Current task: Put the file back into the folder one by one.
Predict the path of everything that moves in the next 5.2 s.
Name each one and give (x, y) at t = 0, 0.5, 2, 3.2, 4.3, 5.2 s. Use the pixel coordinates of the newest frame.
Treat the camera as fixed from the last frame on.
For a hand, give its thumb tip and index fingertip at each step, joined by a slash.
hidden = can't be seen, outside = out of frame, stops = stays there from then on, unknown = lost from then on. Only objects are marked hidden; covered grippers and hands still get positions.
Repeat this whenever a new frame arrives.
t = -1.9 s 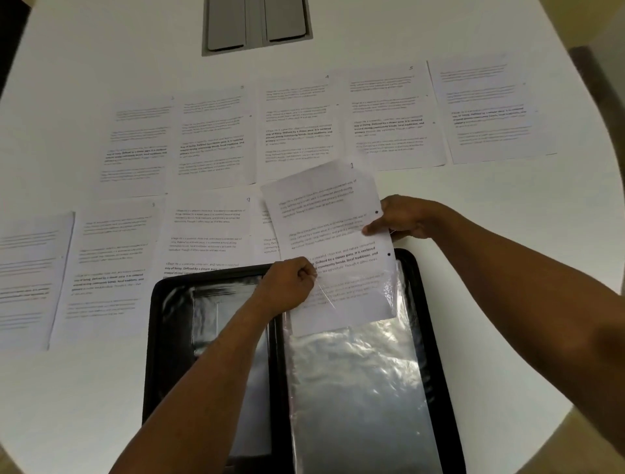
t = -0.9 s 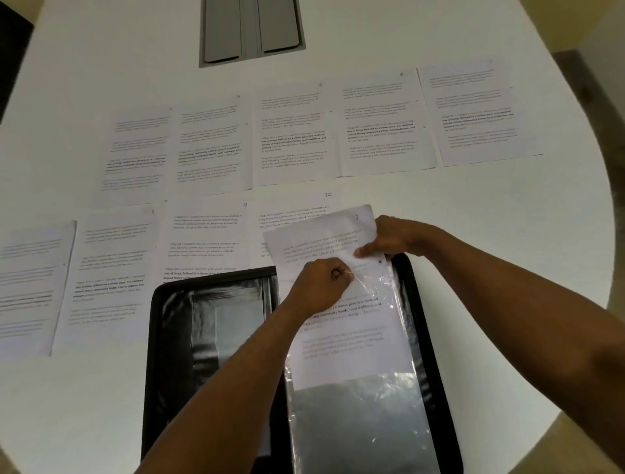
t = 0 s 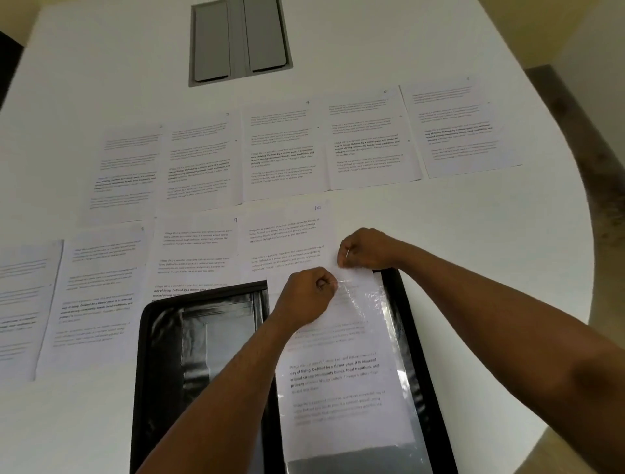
printed paper sheet: (342, 357) (346, 383) (206, 460) (210, 391) stops
printed paper sheet: (125, 174) (125, 174) (125, 174) (125, 174) (102, 174) (178, 247)
clear plastic sleeve: (347, 381) (350, 384) (203, 462) (210, 386) stops
left hand: (332, 283)/(334, 285) (332, 283)/(335, 284) (152, 429)/(172, 419) (96, 253)/(78, 243) (64, 198)/(64, 190) (103, 316)/(108, 295)
right hand: (342, 262)/(340, 265) (349, 264)/(349, 268) (198, 374)/(204, 378) (141, 282)/(153, 253) (117, 217)/(128, 204) (215, 249)/(224, 249)

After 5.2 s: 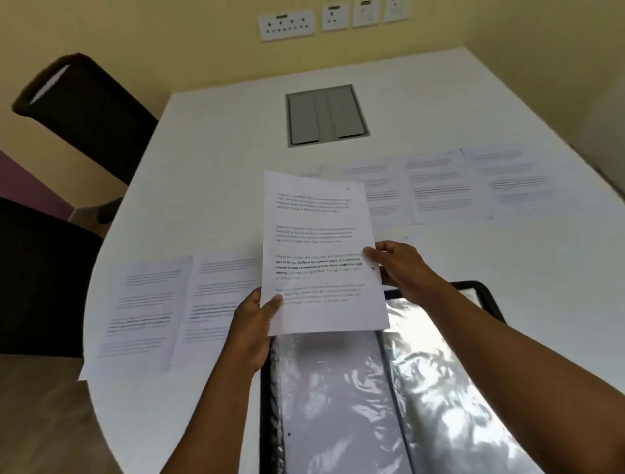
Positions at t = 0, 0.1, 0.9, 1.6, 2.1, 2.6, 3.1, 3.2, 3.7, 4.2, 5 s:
printed paper sheet: (320, 254) (349, 260) (520, 231) (512, 223) (509, 225) (503, 220) (480, 195) (467, 194) (419, 239) (417, 219) (410, 248)
clear plastic sleeve: (454, 396) (454, 396) (476, 389) (470, 384) (474, 380) (470, 370) (470, 369) (471, 369) (469, 371) stops
left hand: (281, 297)/(281, 282) (308, 304)/(306, 288) (426, 317)/(415, 294) (422, 306)/(423, 302) (425, 302)/(424, 305) (441, 312)/(433, 302) (435, 307)/(428, 302) (433, 304)/(430, 301) (431, 297)/(430, 291) (426, 299)/(437, 301) (415, 297)/(419, 300)
right hand: (364, 251)/(364, 254) (390, 261)/(388, 262) (573, 246)/(574, 243) (552, 238)/(553, 237) (549, 238)/(550, 235) (547, 234)/(547, 233) (503, 218)/(508, 213) (489, 215)/(494, 210) (462, 234)/(461, 229) (448, 236)/(449, 229) (450, 250)/(444, 241)

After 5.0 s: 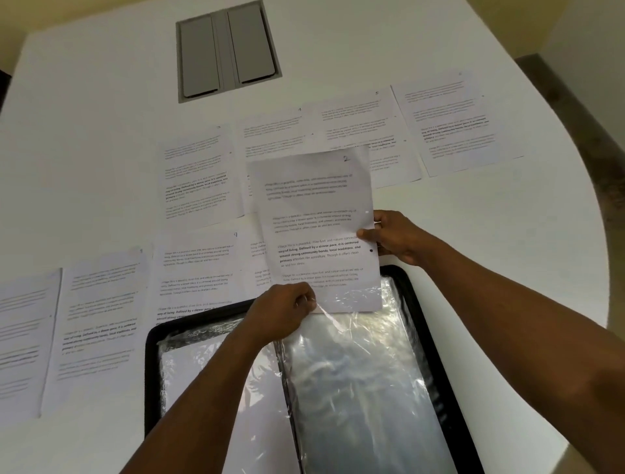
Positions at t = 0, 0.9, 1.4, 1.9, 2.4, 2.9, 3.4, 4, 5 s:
printed paper sheet: (317, 232) (319, 250) (323, 278) (349, 340) (360, 405) (358, 407) (344, 431) (222, 467) (230, 405)
clear plastic sleeve: (361, 389) (360, 387) (361, 386) (360, 388) (360, 395) (360, 396) (347, 431) (220, 469) (229, 398)
left hand: (312, 301)/(313, 307) (319, 302)/(320, 306) (318, 299)/(322, 301) (316, 298)/(319, 300) (315, 299)/(319, 300) (308, 303)/(312, 306) (341, 391)/(322, 351) (160, 466)/(178, 445) (194, 420)/(182, 399)
right hand: (357, 234)/(353, 221) (359, 242)/(353, 232) (339, 245)/(340, 242) (344, 266)/(351, 262) (353, 309)/(351, 309) (375, 290)/(387, 293) (352, 357)/(336, 365) (182, 426)/(184, 421) (240, 427)/(256, 384)

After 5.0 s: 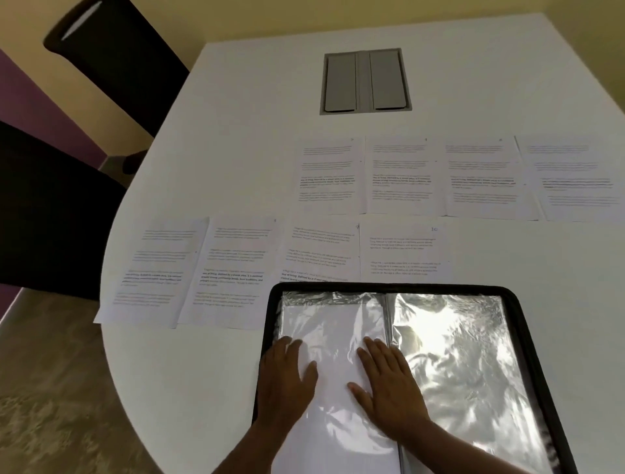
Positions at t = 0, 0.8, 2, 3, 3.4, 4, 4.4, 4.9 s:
printed paper sheet: (328, 176) (328, 176) (347, 212) (459, 320) (473, 339) (507, 287) (526, 245) (514, 235)
clear plastic sleeve: (464, 381) (464, 381) (464, 381) (464, 381) (464, 381) (433, 388) (426, 379) (428, 387)
left hand: (314, 363)/(300, 345) (312, 194)/(290, 190) (312, 240)/(309, 230) (419, 368)/(421, 353) (432, 383)/(434, 369) (426, 322)/(426, 312) (441, 333)/(437, 305) (448, 306)/(440, 301)
right hand: (350, 383)/(361, 354) (353, 201)/(370, 191) (394, 241)/(398, 236) (529, 366)/(532, 352) (551, 370)/(549, 364) (573, 302)/(573, 296) (584, 257)/(585, 251) (560, 246)/(561, 242)

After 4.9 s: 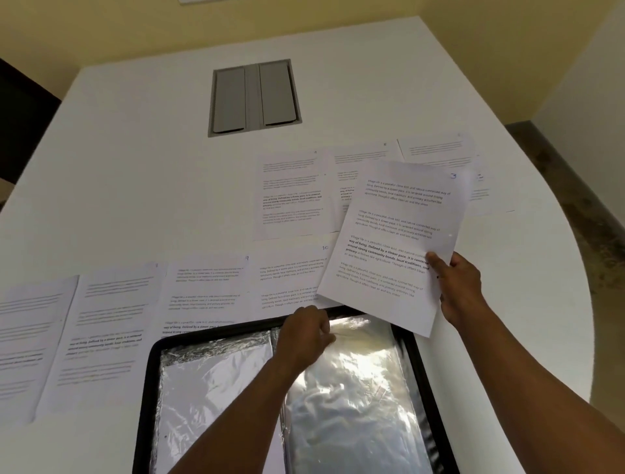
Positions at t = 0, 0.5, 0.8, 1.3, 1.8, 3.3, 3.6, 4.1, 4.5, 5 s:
printed paper sheet: (395, 244) (384, 234) (380, 221) (358, 201) (330, 248) (329, 305) (332, 306) (338, 336) (347, 369) (357, 438)
clear plastic sleeve: (353, 406) (355, 406) (356, 408) (354, 409) (357, 418) (357, 426) stops
left hand: (334, 334)/(326, 330) (325, 326)/(328, 331) (327, 333)/(327, 331) (325, 335)/(326, 338) (322, 321)/(320, 318) (303, 330)/(308, 330) (325, 329)/(328, 332) (323, 325)/(324, 327) stops
right hand: (426, 254)/(429, 249) (412, 246)/(415, 240) (404, 237)/(409, 233) (375, 233)/(381, 227) (360, 255)/(361, 248) (360, 299)/(353, 291) (348, 277)/(348, 280) (343, 285)/(347, 286) (344, 281)/(344, 279) (364, 327)/(352, 341)

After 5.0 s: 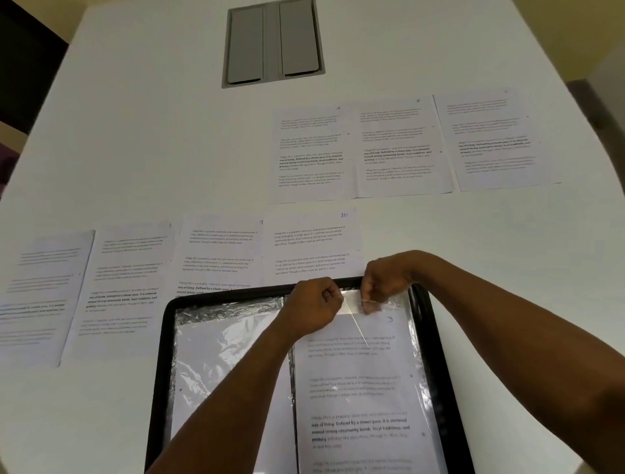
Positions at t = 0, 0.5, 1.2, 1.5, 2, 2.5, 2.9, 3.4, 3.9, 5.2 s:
printed paper sheet: (363, 401) (361, 393) (313, 371) (255, 384) (261, 371) stops
printed paper sheet: (311, 153) (311, 153) (311, 153) (311, 153) (311, 153) (311, 153) (311, 153) (304, 151) (300, 148) (436, 263)
clear plastic sleeve: (364, 389) (363, 382) (313, 370) (253, 380) (261, 364) stops
left hand: (338, 296)/(339, 296) (331, 298)/(333, 299) (329, 418)/(297, 354) (182, 439)/(199, 429) (205, 412)/(189, 374) (242, 357)/(235, 337) (277, 220)/(261, 206) (294, 174)/(267, 171) (262, 173)/(263, 167) (310, 360)/(305, 339)
right hand: (382, 300)/(368, 314) (394, 305)/(409, 326) (310, 351)/(296, 352) (228, 392)/(226, 401) (264, 451)/(257, 388) (271, 372)/(285, 345) (320, 219)/(338, 202) (321, 185)/(330, 173) (321, 176)/(346, 169) (508, 285)/(506, 290)

